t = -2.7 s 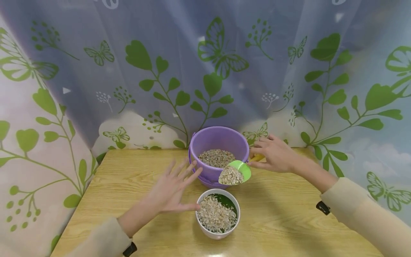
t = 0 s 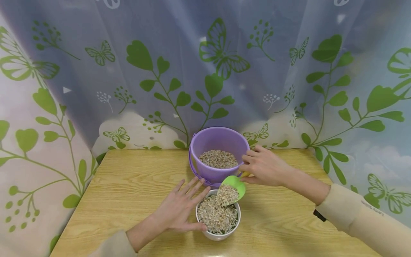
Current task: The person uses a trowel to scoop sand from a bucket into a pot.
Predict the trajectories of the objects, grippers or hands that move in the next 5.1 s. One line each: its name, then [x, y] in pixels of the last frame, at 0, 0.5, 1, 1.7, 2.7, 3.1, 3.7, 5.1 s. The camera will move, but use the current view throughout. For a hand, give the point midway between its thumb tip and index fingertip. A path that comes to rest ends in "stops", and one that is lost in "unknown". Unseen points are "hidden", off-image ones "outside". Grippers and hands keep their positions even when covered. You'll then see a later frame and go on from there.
green trowel with yellow handle: [234, 188] [233, 186] [235, 185] [238, 182] [239, 182] [238, 179] [236, 160] [224, 149]
left hand: [209, 202] [209, 202] [209, 202] [209, 202] [209, 202] [208, 199] [208, 186] [206, 158]
right hand: [241, 175] [240, 173] [242, 172] [245, 169] [247, 168] [247, 165] [247, 150] [233, 141]

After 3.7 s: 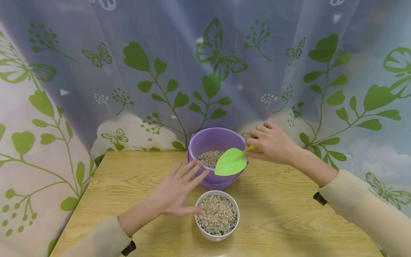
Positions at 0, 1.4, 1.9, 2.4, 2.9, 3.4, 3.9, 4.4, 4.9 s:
green trowel with yellow handle: [234, 160] [223, 150] [219, 150] [221, 147] [222, 144] [222, 144] [220, 145] [216, 147] [214, 151]
left hand: [206, 187] [204, 159] [203, 155] stops
right hand: [245, 150] [231, 141] [225, 141] [226, 138] [225, 135] [223, 133] [222, 134] [219, 137] [216, 142]

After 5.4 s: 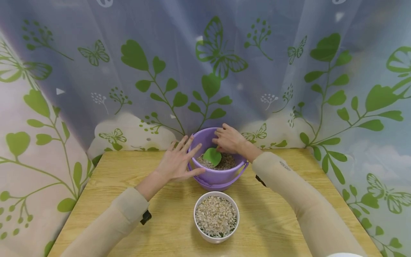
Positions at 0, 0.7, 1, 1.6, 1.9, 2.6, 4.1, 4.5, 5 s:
green trowel with yellow handle: [213, 156] [213, 159] [212, 159] [215, 159] [215, 158] [217, 157] [222, 156] [223, 156] [225, 155]
right hand: [217, 146] [216, 150] [216, 151] [219, 152] [220, 151] [224, 149] [232, 148] [232, 149] [235, 148]

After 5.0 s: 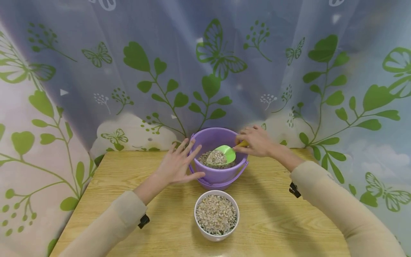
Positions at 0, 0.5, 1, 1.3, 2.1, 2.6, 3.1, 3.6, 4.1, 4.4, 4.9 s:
green trowel with yellow handle: [225, 154] [230, 155] [232, 161] [234, 162] [235, 180] [233, 190] [230, 194] [228, 196] stops
left hand: [204, 158] [202, 164] [201, 175] [201, 185] [203, 201] stops
right hand: [235, 148] [239, 148] [240, 153] [242, 154] [241, 168] [238, 176] [236, 181] [234, 181] [233, 181] stops

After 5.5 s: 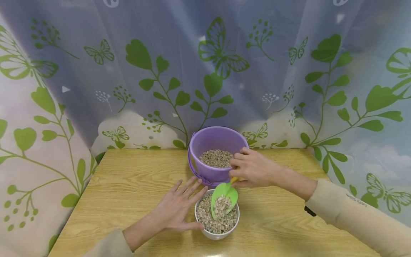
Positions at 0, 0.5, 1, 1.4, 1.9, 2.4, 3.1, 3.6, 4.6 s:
green trowel with yellow handle: [225, 196] [229, 189] [231, 183] [234, 184] [234, 183] [232, 182] [230, 180] [231, 175] [232, 153]
right hand: [232, 180] [235, 175] [239, 170] [242, 170] [243, 170] [241, 170] [241, 166] [241, 163] [244, 146]

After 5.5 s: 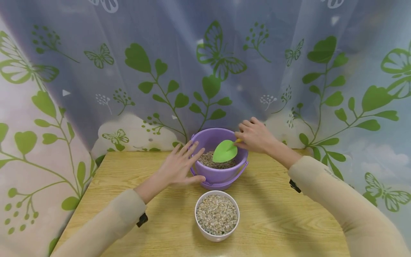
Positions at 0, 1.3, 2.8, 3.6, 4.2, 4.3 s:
green trowel with yellow handle: [228, 149] [227, 147] [224, 156] [222, 159] [219, 159] [218, 158]
right hand: [236, 142] [229, 137] [224, 147] [223, 150] stops

